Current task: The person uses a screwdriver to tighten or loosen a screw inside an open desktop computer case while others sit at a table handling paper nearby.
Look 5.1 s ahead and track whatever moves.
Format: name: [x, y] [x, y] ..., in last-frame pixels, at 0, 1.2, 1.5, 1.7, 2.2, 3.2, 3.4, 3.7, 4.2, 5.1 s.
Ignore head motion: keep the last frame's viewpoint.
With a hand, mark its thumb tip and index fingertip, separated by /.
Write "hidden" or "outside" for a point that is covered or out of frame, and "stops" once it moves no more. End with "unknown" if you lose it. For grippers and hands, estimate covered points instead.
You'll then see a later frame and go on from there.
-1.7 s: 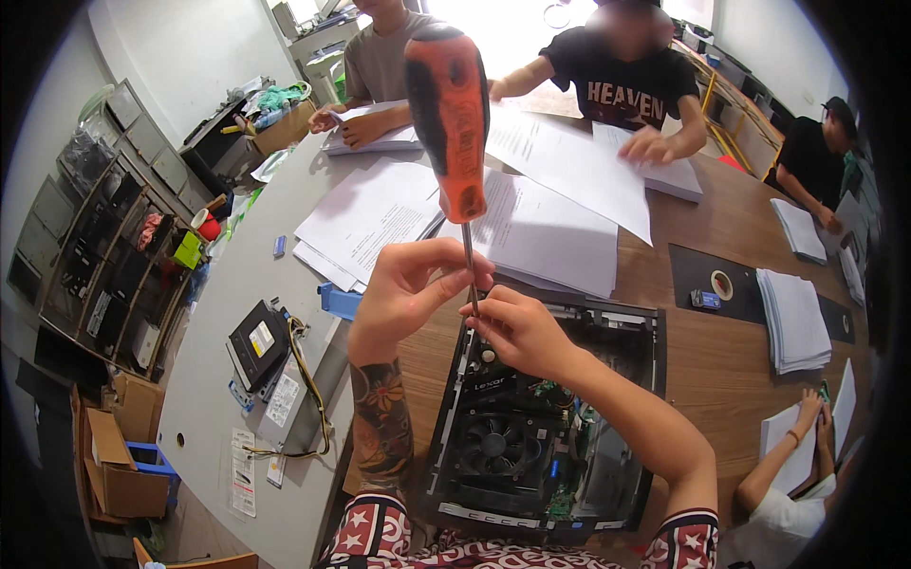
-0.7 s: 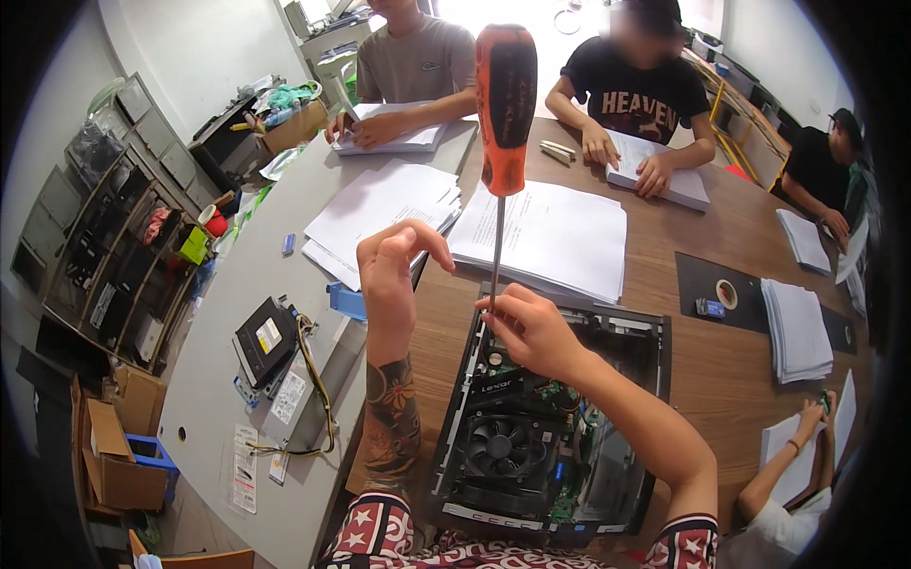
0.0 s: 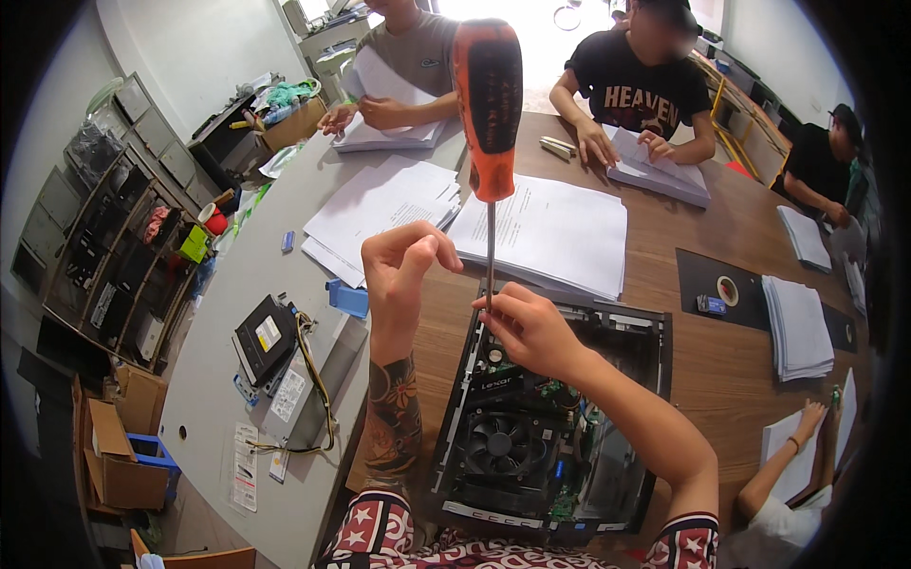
long screwdriver with orange and black handle: [492, 195] [485, 196] [485, 191] [483, 198] [477, 191] [493, 198] [512, 209] [506, 193] [493, 205] [476, 199]
left hand: [427, 248]/[444, 267] [499, 267]/[493, 254] [502, 269]/[490, 246] [496, 268]/[493, 248] [494, 260]/[495, 226] [497, 268]/[509, 236] [502, 276]/[506, 246] [497, 264]/[496, 256] [493, 273]/[503, 263] [489, 268]/[492, 242]

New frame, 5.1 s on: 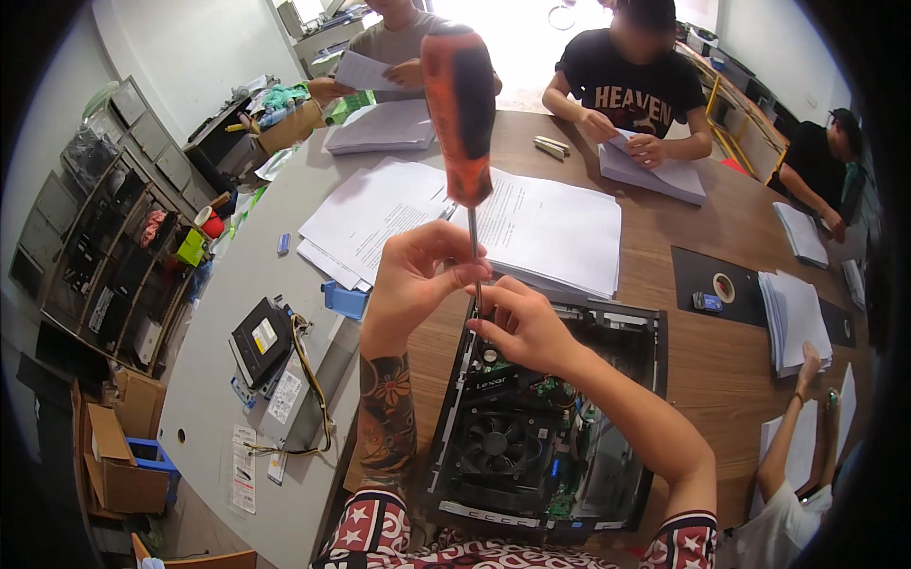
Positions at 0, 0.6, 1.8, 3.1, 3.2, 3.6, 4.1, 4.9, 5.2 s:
long screwdriver with orange and black handle: [470, 199] [468, 202] [493, 200] [501, 186] [500, 188] [492, 180] [478, 192] [486, 208] [489, 197]
left hand: [482, 268]/[486, 242] [494, 282]/[495, 243] [490, 287]/[498, 265] [502, 274]/[484, 256] [503, 274]/[485, 256] [488, 265]/[489, 252] [491, 275]/[495, 241] [494, 281]/[493, 238] [492, 280]/[500, 236]

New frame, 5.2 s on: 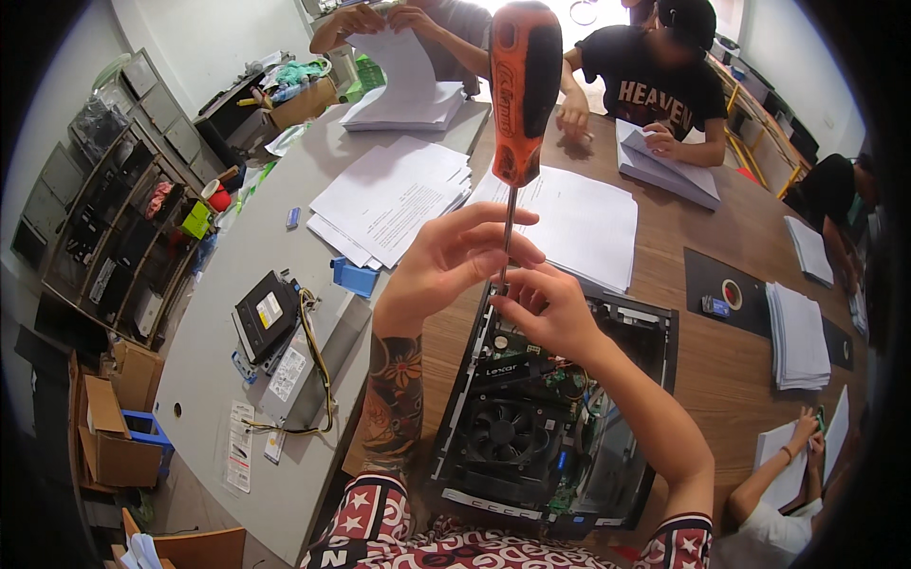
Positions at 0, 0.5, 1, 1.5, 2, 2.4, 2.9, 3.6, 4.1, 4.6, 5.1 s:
long screwdriver with orange and black handle: [515, 181] [530, 197] [522, 201] [502, 192] [491, 201] [508, 190] [499, 187] [515, 166] [502, 163] [497, 171] [509, 199]
left hand: [517, 264]/[526, 220] [519, 268]/[514, 247] [510, 267]/[521, 252] [511, 260]/[514, 239] [509, 268]/[504, 246] [503, 264]/[505, 247] [506, 263]/[498, 249] [511, 255]/[509, 227] [518, 252]/[512, 229] [519, 249]/[511, 236] [506, 272]/[506, 252]

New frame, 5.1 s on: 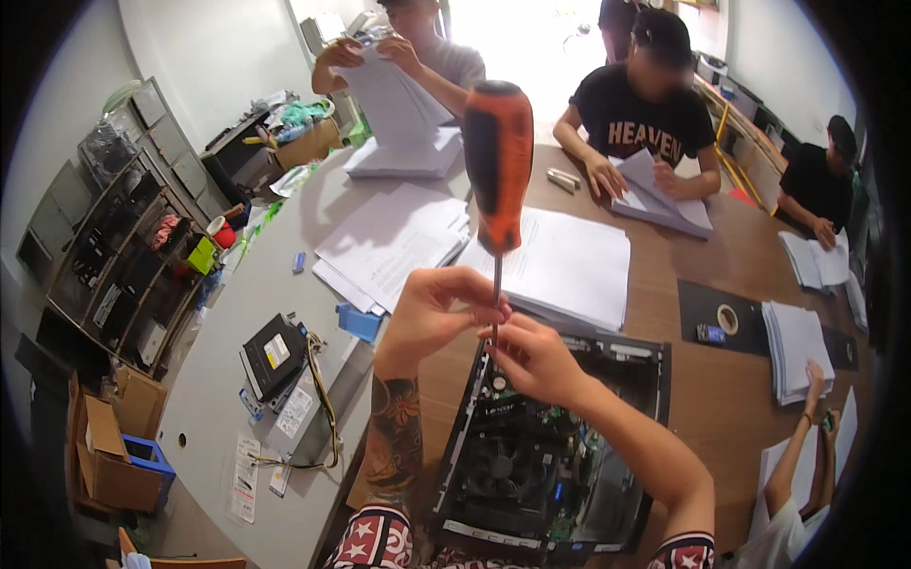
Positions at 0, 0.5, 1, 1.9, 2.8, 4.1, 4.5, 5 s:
long screwdriver with orange and black handle: [500, 248] [497, 243] [486, 247] [488, 233] [488, 239] [484, 248] [494, 249] [494, 242]

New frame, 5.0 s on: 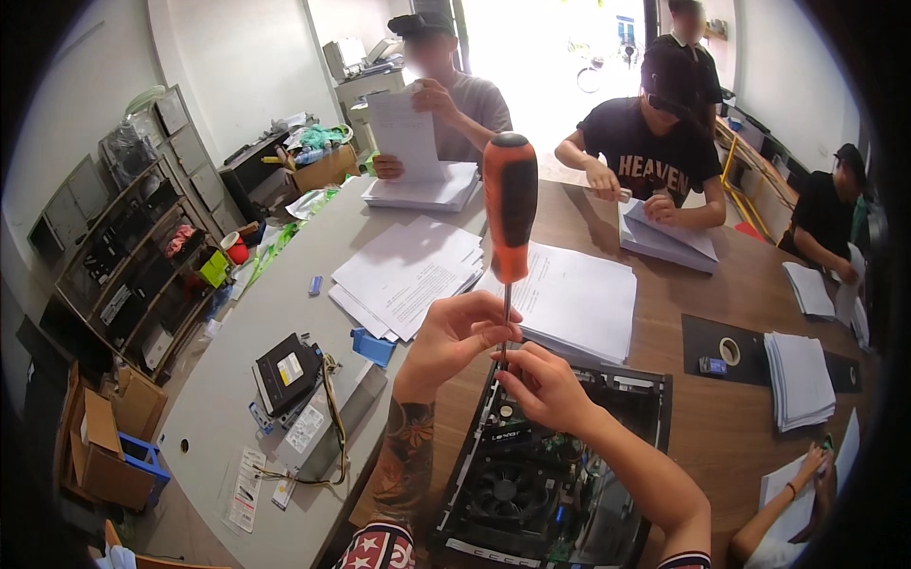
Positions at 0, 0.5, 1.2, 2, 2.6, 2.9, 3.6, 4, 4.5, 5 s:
long screwdriver with orange and black handle: [508, 277] [511, 276] [506, 275] [504, 278] [500, 294] [521, 294] [502, 285] [520, 282] stops
left hand: [511, 332]/[511, 316] [512, 333]/[519, 321] [512, 339]/[498, 318] [520, 348]/[494, 332] [508, 353]/[517, 331] [517, 360]/[530, 316] [511, 340]/[507, 322] [518, 343]/[511, 328] [517, 329]/[520, 327] [518, 339]/[520, 333]
right hand: [501, 380]/[497, 358] [503, 374]/[496, 357] [523, 380]/[519, 372] [506, 394]/[507, 377] [498, 376]/[491, 363] [494, 376]/[509, 367] [500, 373]/[501, 358] [498, 371]/[511, 362] [503, 369]/[495, 356] [500, 375]/[498, 360]

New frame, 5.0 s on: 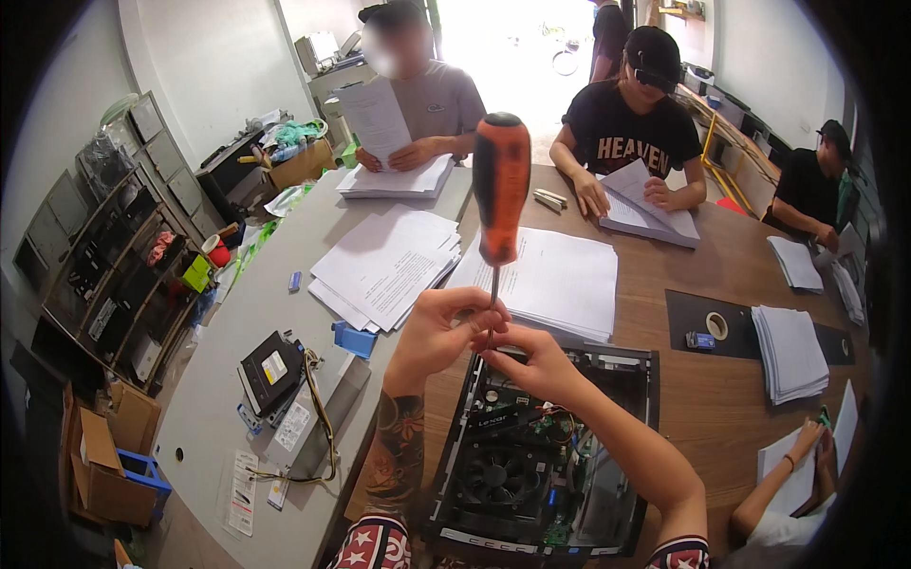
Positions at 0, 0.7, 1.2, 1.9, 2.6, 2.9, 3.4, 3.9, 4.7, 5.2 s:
long screwdriver with orange and black handle: [498, 260] [503, 258] [490, 246] [480, 246] [563, 179] [647, 229] [608, 251] [643, 242] [686, 305] [636, 298]
small silver screw: hidden hidden hidden hidden hidden hidden [682, 440] [682, 440] [684, 422] [685, 412]
left hand: [497, 322]/[499, 315] [505, 324]/[502, 321] [497, 317]/[507, 282] [479, 239]/[498, 230] [515, 283]/[522, 239] [627, 319]/[635, 281] [612, 336]/[615, 318] [660, 317]/[662, 304] [694, 385]/[695, 380] [652, 313]/[652, 308]
right hand: [482, 360]/[479, 344] [482, 358]/[483, 347] [480, 351]/[475, 342] [478, 350]/[474, 341] [544, 313]/[535, 300] [606, 335]/[601, 322] [597, 358]/[597, 346] [698, 398]/[699, 385] [635, 459]/[635, 453] [697, 413]/[689, 410]

